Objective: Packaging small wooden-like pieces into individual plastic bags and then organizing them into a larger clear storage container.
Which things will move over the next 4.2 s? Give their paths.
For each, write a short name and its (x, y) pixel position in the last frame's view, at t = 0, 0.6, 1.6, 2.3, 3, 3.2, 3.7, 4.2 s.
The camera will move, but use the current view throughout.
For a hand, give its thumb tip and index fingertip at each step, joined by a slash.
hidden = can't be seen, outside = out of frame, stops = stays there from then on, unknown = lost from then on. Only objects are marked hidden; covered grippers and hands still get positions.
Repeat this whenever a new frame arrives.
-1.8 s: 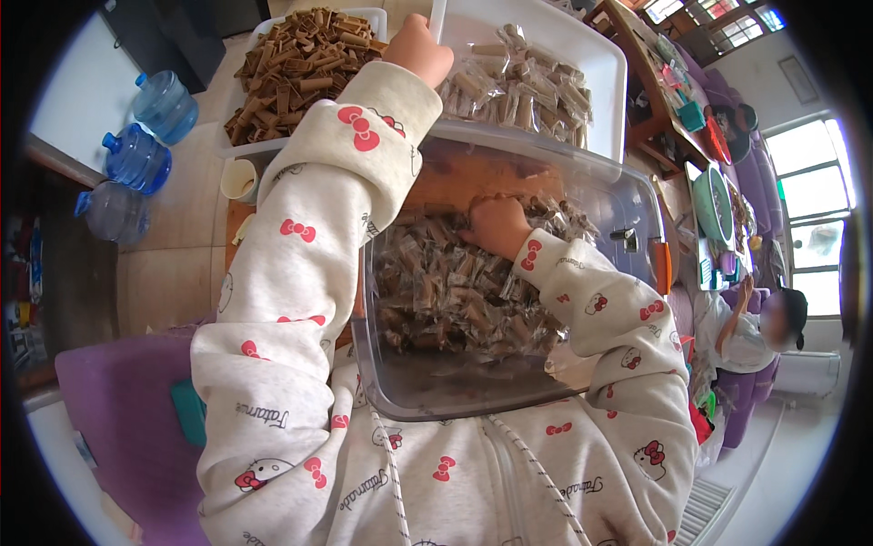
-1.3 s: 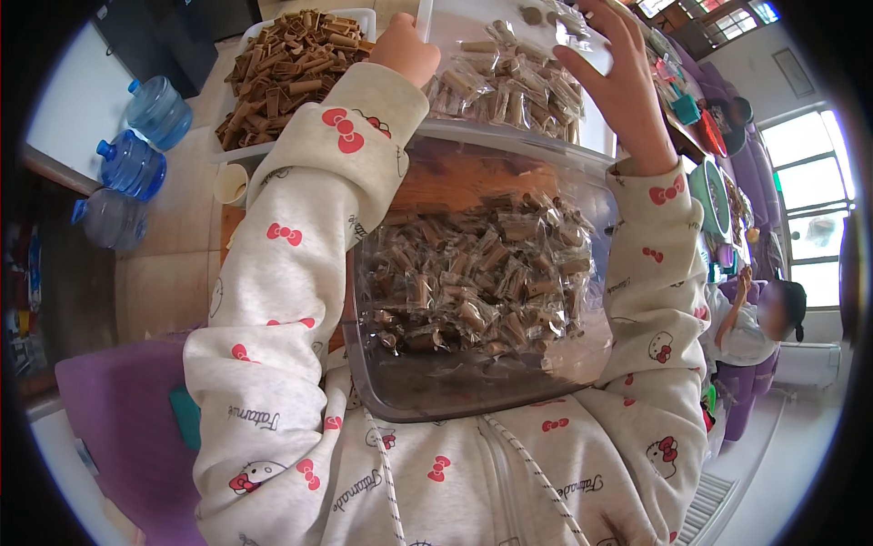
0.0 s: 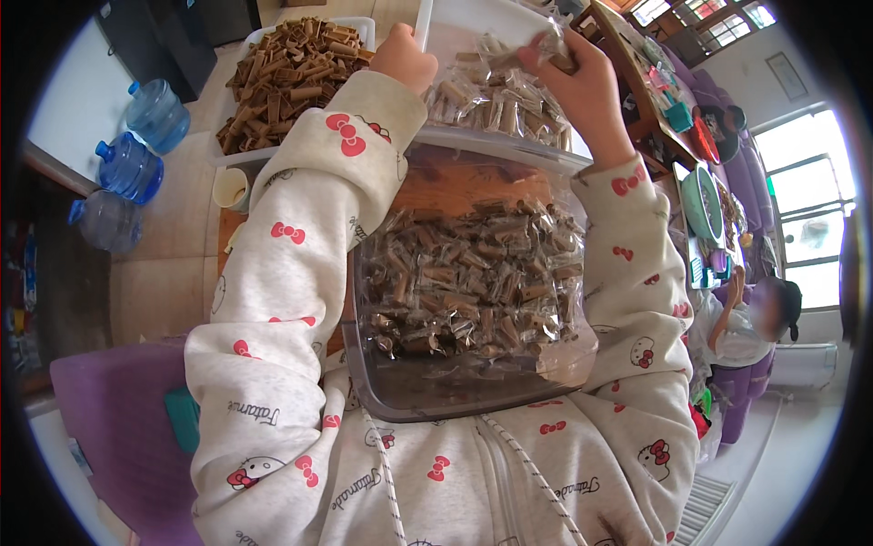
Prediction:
handful of wrapped brown pieces: hidden (432, 284) (505, 89) hidden hidden hidden hidden hidden
handful of wrapped brown pieces: hidden hidden hidden hidden hidden (397, 306) (461, 193) (502, 76)
right hand: (522, 56)/(538, 52) (445, 314)/(433, 285) (485, 93)/(493, 48) (443, 286)/(433, 280) (424, 249)/(409, 209) (418, 322)/(383, 298) (461, 228)/(445, 209) (506, 80)/(518, 51)

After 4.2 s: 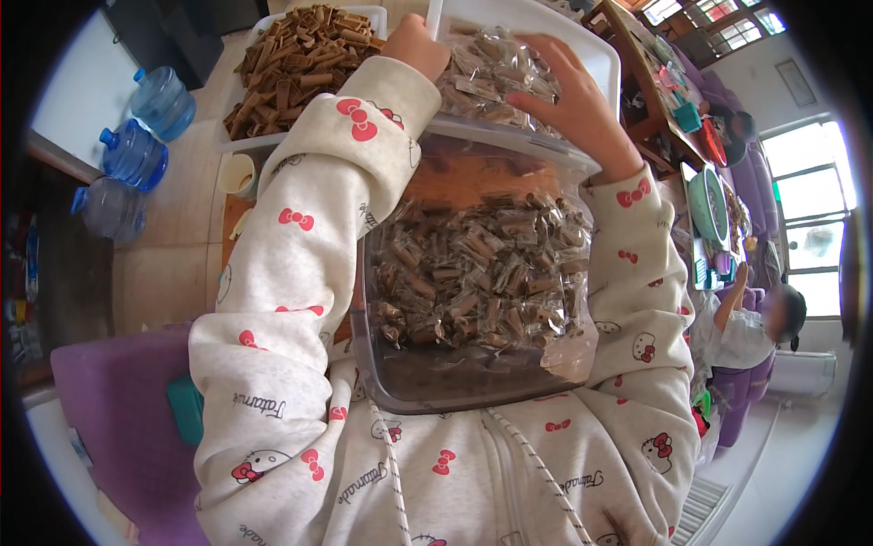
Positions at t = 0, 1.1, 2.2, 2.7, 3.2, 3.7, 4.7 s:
handful of wrapped brown pieces: hidden hidden (414, 237) (512, 128) hidden hidden hidden
handful of wrapped brown pieces: hidden hidden hidden hidden (415, 234) (547, 41) hidden
left hand: (439, 45)/(424, 29) (436, 39)/(423, 27) (428, 41)/(417, 29) (432, 45)/(418, 29) (436, 46)/(423, 31) (427, 39)/(416, 26) (414, 42)/(403, 27)
right hand: (519, 72)/(532, 43) (420, 302)/(424, 285) (426, 243)/(414, 223) (497, 147)/(485, 123) (411, 237)/(407, 209) (537, 52)/(546, 16) (481, 227)/(464, 178)

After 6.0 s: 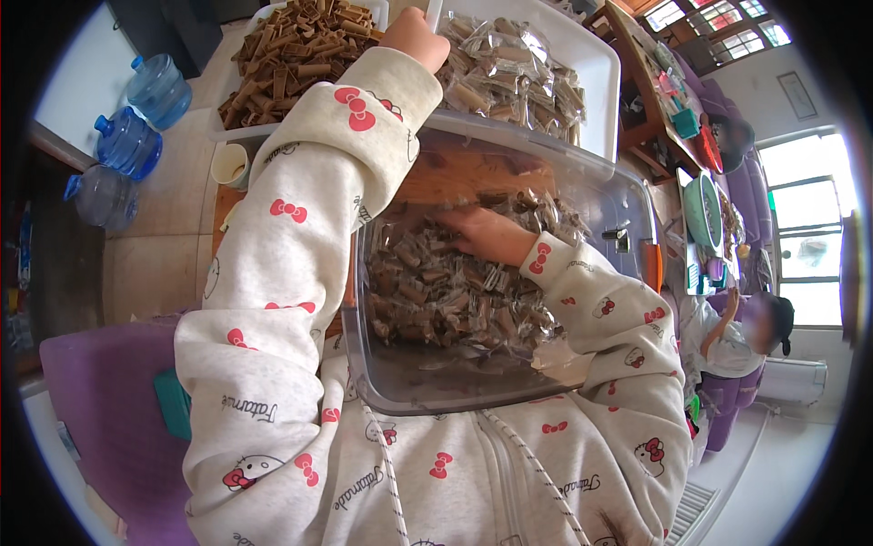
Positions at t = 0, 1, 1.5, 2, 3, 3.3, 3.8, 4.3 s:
handful of wrapped brown pieces: hidden (474, 214) (505, 146) hidden hidden hidden hidden hidden
handful of wrapped brown pieces: hidden hidden hidden hidden hidden hidden (530, 236) (549, 243)
right hand: (460, 241)/(449, 222) (467, 218)/(469, 193) (504, 178)/(482, 147) (532, 221)/(527, 211) (626, 137)/(645, 96) (610, 189)/(601, 180) (553, 268)/(522, 232) (556, 267)/(538, 246)

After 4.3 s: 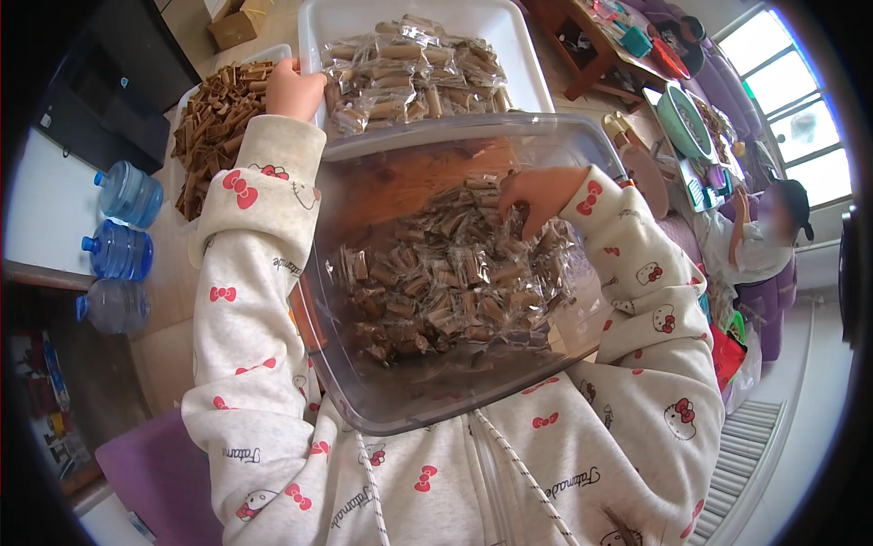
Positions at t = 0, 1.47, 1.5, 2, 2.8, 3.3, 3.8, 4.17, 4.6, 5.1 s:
handful of wrapped brown pieces: (516, 216) (547, 52) (544, 48) (504, 57) hidden hidden hidden hidden hidden hidden
handful of wrapped brown pieces: hidden hidden hidden hidden hidden hidden (495, 207) (538, 16) hidden hidden
right hand: (531, 238)/(507, 223) (561, 65)/(558, 58) (560, 57)/(559, 51) (506, 64)/(505, 60) (533, 214)/(515, 191) (527, 205)/(510, 183) (507, 226)/(490, 207) (522, 44)/(526, 12) (505, 262)/(490, 233) (445, 276)/(429, 262)

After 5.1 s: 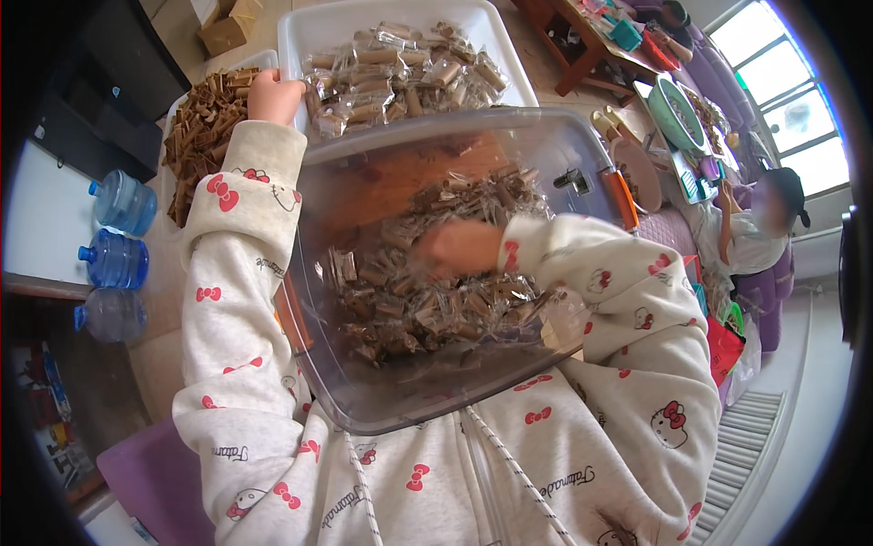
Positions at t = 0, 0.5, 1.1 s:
handful of wrapped brown pieces: (420, 257) (452, 62) hidden
right hand: (433, 275)/(418, 261) (459, 77)/(454, 38) (468, 256)/(452, 231)

